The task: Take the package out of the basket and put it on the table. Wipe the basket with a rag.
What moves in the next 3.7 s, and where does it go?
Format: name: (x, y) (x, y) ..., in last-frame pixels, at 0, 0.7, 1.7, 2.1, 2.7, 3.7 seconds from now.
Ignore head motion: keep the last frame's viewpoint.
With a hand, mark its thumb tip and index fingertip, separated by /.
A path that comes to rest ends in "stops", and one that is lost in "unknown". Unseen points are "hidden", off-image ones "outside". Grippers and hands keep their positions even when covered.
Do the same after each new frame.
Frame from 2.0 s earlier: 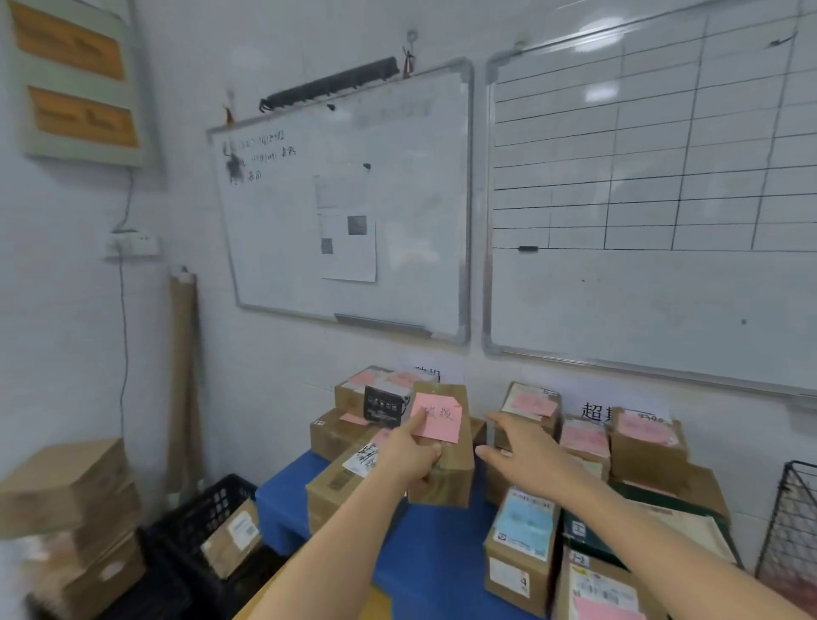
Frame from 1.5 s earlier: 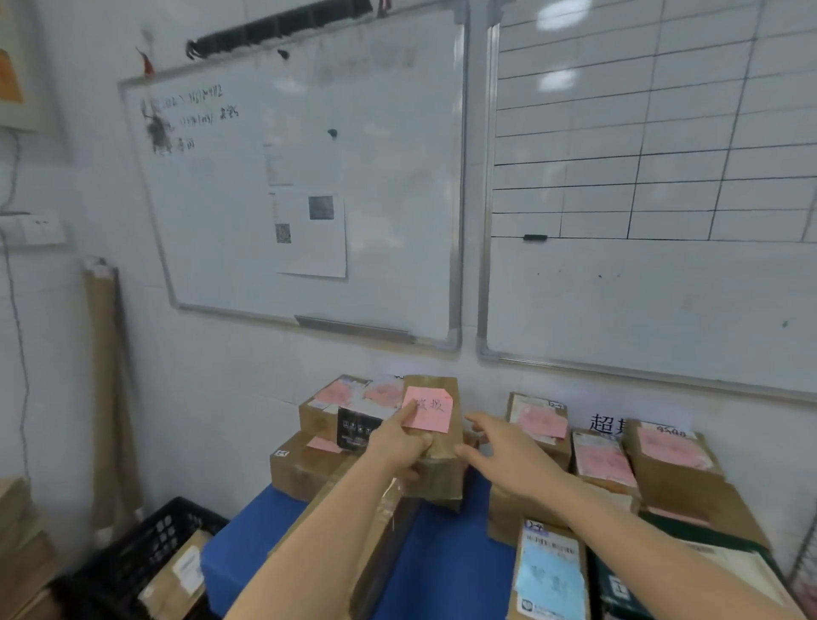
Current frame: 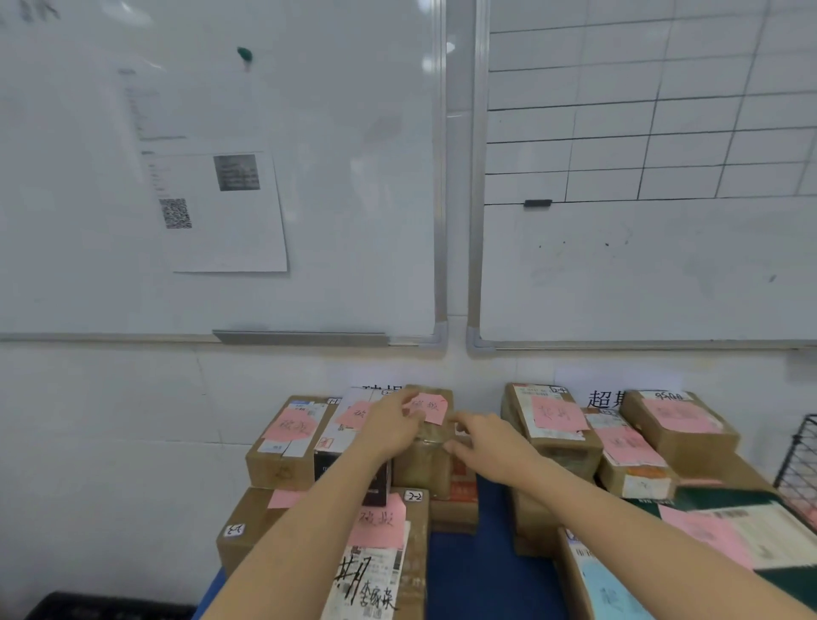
left hand: (420, 410)/(416, 386) (495, 416)/(484, 378) outside outside outside outside
right hand: (444, 438)/(441, 408) (523, 457)/(521, 417) outside outside outside outside

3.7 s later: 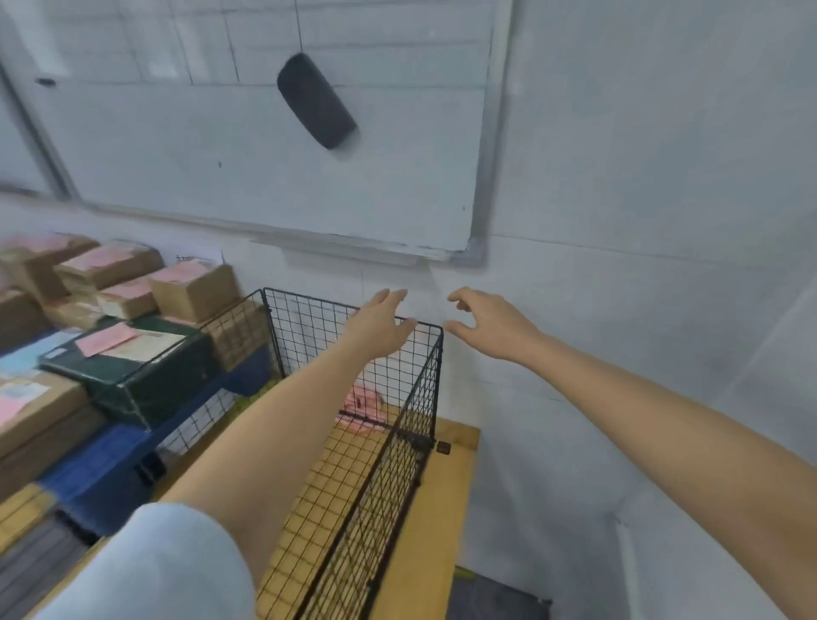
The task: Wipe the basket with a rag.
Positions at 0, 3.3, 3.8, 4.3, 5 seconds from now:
pink rag: (363, 409) hidden hidden (343, 398) (345, 315)
left hand: (415, 319)/(404, 288) (360, 303)/(323, 279) (361, 302)/(324, 280) (362, 304)/(325, 281) (319, 289)/(284, 271)

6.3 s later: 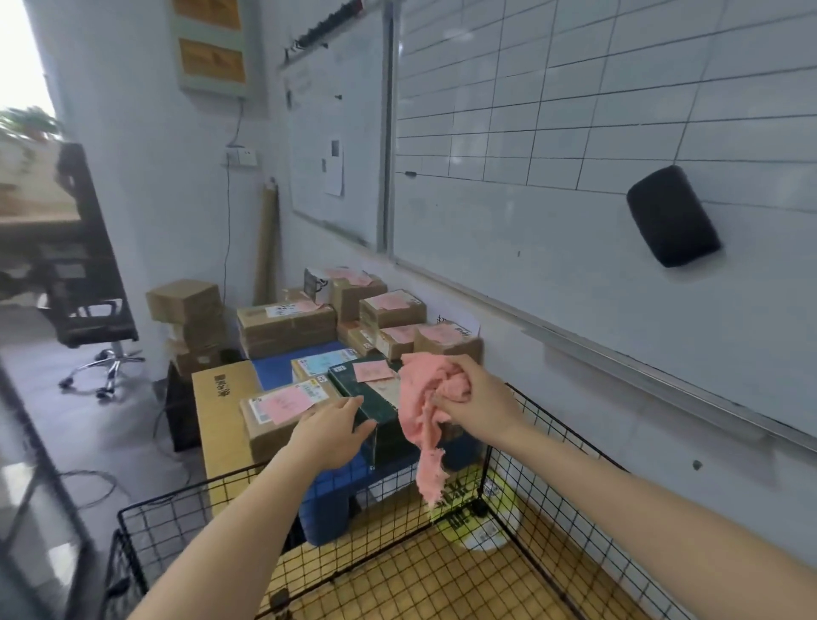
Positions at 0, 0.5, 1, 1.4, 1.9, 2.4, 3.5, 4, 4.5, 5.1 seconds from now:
pink rag: (425, 404) (410, 423) (408, 432) (412, 431) (447, 417) (464, 413) (498, 384) (505, 399) (512, 406) (529, 417)
black wire basket: (415, 537) (415, 537) (420, 542) (414, 541) (415, 543) (414, 547) (417, 536) (448, 522) (454, 523) (458, 544)
left hand: (374, 417)/(359, 390) (370, 412)/(372, 406) (371, 409)/(371, 403) (367, 410)/(365, 403) (370, 407)/(362, 404) (369, 406)/(361, 404) (418, 402)/(409, 394) (474, 403)/(469, 377) (473, 404)/(478, 382) (479, 412)/(481, 382)
right hand: (429, 396)/(437, 364) (388, 410)/(404, 392) (380, 413)/(387, 403) (390, 408)/(397, 407) (434, 392)/(447, 395) (455, 385)/(467, 388) (491, 364)/(502, 352) (493, 399)/(499, 385) (511, 401)/(513, 398) (518, 424)/(531, 426)

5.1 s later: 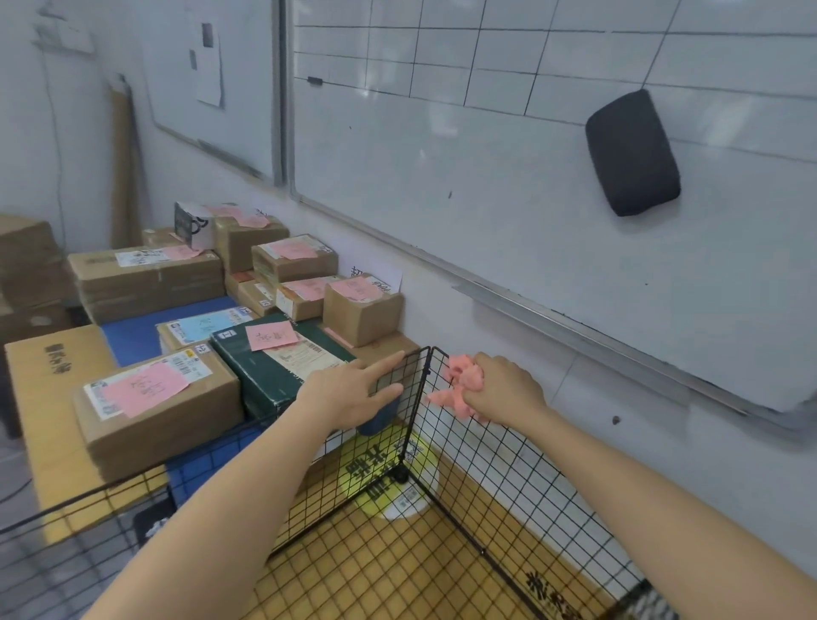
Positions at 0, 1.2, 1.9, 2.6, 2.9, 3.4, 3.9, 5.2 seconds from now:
pink rag: (460, 385) (545, 455) (646, 534) (628, 597) (622, 567) (633, 520) (633, 535) (619, 606)
black wire basket: (377, 511) (411, 550) (414, 586) (417, 572) (425, 554) (438, 533) (442, 536) (402, 589)
left hand: (406, 384)/(406, 348) (394, 421)/(406, 352) (394, 426)/(409, 355) (401, 415)/(412, 347) (407, 402)/(411, 340) (425, 392)/(418, 335) (425, 389)/(417, 334) (419, 406)/(414, 341)
right hand: (448, 393)/(461, 394) (552, 469)/(555, 439) (661, 541)/(672, 520) (621, 568)/(630, 604) (615, 551)/(625, 544) (636, 513)/(641, 499) (630, 526)/(615, 525) (615, 585)/(626, 582)

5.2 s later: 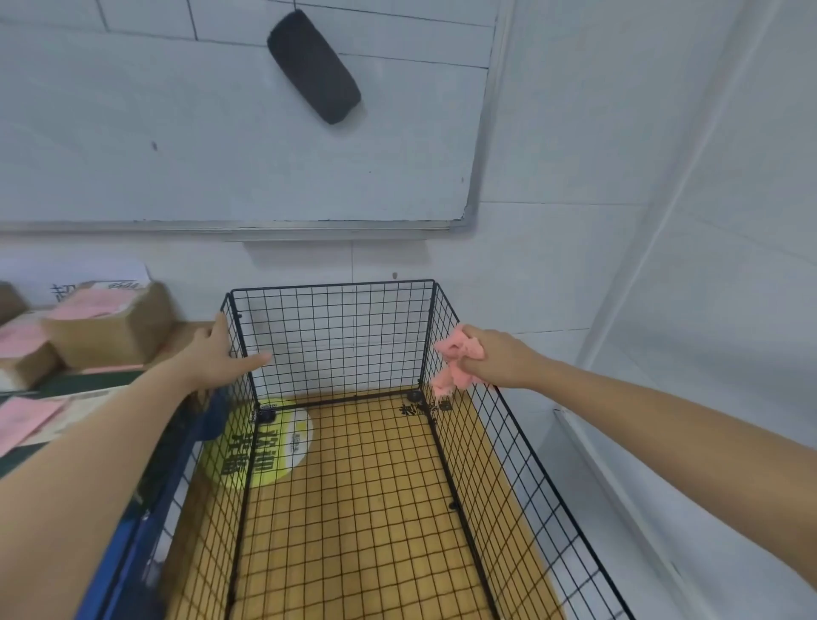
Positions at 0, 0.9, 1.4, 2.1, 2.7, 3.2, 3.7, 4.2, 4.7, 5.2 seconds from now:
pink rag: (456, 358) (468, 383) (506, 461) (559, 557) (579, 617) outside outside outside outside outside
black wire basket: (355, 467) (365, 493) (359, 513) (342, 549) (313, 563) (307, 568) (269, 575) (266, 565) (249, 582) (231, 591)
left hand: (272, 353)/(219, 310) (270, 390)/(225, 337) (270, 389)/(239, 343) (272, 388)/(241, 345) (278, 398)/(267, 352) (281, 396)/(261, 350) (287, 398)/(271, 356) (279, 405)/(276, 367) (280, 403)/(276, 368) (278, 399)/(273, 357)
right hand: (450, 349)/(451, 346) (459, 376)/(464, 375) (499, 458)/(505, 468) (567, 574)/(574, 575) outside outside outside outside outside outside

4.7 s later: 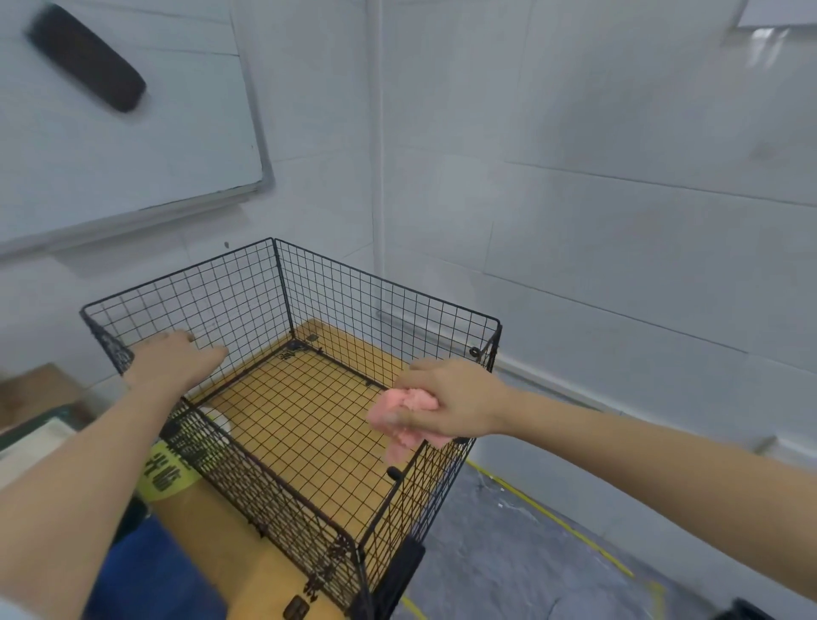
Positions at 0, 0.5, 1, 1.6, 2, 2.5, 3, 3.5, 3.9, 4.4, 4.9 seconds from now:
pink rag: (403, 418) (372, 472) (321, 517) (266, 501) (239, 473) (198, 421) (186, 400) (174, 381) (230, 338) (260, 372) (268, 398)
black wire basket: (304, 415) (302, 416) (302, 417) (304, 412) (305, 400) (314, 398) (323, 381) (303, 362) (306, 369) (306, 351) (299, 340)
left hand: (225, 346)/(191, 337) (222, 343)/(182, 330) (213, 348)/(179, 325) (196, 329)/(169, 308) (180, 319)/(146, 309) (170, 320)/(147, 313) (163, 324)/(126, 308) (153, 332)/(90, 310) (169, 329)/(92, 315) (170, 327)/(93, 319) (173, 342)/(96, 313)
right hand: (384, 411)/(394, 401) (353, 470)/(369, 451) (290, 541)/(310, 500) (233, 543)/(250, 494) (197, 505)/(227, 474) (154, 428)/(180, 409) (131, 399)/(141, 377) (124, 386)/(125, 369) (186, 327)/(198, 314) (229, 373)/(232, 355) (257, 409)/(245, 387)

